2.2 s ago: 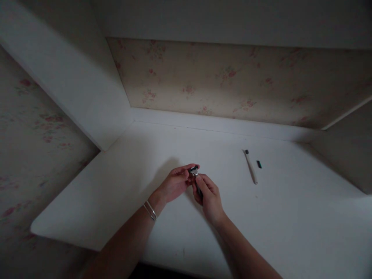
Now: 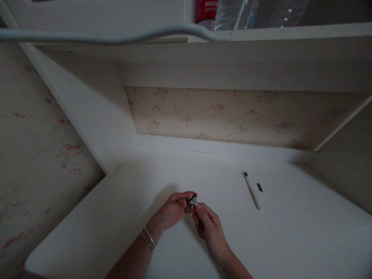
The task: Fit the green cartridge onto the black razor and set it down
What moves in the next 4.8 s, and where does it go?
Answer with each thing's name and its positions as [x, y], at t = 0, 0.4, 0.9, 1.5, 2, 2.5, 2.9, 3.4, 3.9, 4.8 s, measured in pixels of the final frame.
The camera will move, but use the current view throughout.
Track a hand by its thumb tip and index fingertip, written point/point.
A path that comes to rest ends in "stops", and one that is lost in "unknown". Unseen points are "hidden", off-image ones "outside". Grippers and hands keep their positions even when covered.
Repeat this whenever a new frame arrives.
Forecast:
right hand: [196, 205]/[193, 217] [197, 206]/[192, 215] [197, 203]/[194, 214] [196, 204]/[196, 219] [196, 204]/[195, 221] [196, 203]/[194, 218] [196, 203]/[196, 221] [196, 202]/[196, 220] [197, 204]/[195, 221] [194, 207]/[192, 226]

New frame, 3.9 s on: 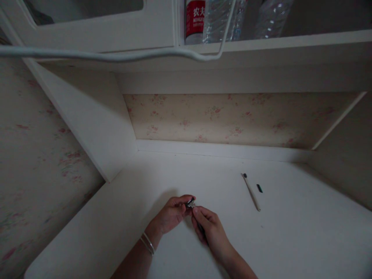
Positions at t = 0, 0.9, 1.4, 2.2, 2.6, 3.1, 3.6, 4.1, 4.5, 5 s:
black razor handle: [198, 221] [198, 227] [200, 228] [199, 226] [198, 223] [199, 224] [198, 223] [198, 227] [197, 231] [197, 231]
green razor cartridge: [189, 202] [188, 206] [189, 210] [190, 204] [190, 204] [190, 206] [190, 205] [189, 207] stops
left hand: [185, 208]/[188, 199] [183, 211]/[187, 202] [185, 216]/[190, 209] [185, 209]/[191, 200] [185, 211]/[190, 201] [185, 212]/[190, 204] [186, 210]/[190, 201] [184, 213]/[189, 205] [185, 215]/[190, 211] [184, 212]/[190, 206]

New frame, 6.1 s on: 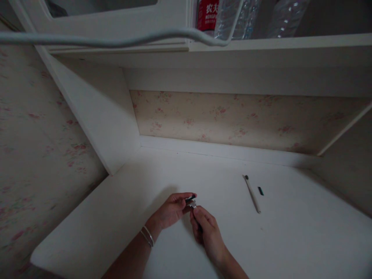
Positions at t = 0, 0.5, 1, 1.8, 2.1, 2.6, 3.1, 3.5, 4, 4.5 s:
black razor handle: [197, 220] [198, 221] [198, 221] [198, 221] [198, 221] [199, 225] [200, 224] [200, 225] [200, 218] [196, 211]
green razor cartridge: [190, 200] [191, 201] [191, 201] [191, 201] [191, 201] [190, 204] [191, 202] [191, 201] [193, 198] [191, 192]
left hand: [185, 203]/[189, 195] [186, 204]/[190, 197] [186, 204]/[190, 197] [185, 205]/[189, 196] [185, 206]/[190, 197] [186, 209]/[191, 202] [185, 208]/[190, 200] [185, 205]/[190, 198] [191, 198]/[195, 195] [190, 195]/[191, 194]
right hand: [195, 207]/[195, 222] [195, 205]/[194, 219] [194, 206]/[194, 220] [193, 209]/[192, 221] [193, 208]/[192, 220] [195, 207]/[190, 219] [195, 207]/[191, 217] [193, 211]/[188, 216] [196, 205]/[189, 209] [190, 208]/[188, 200]

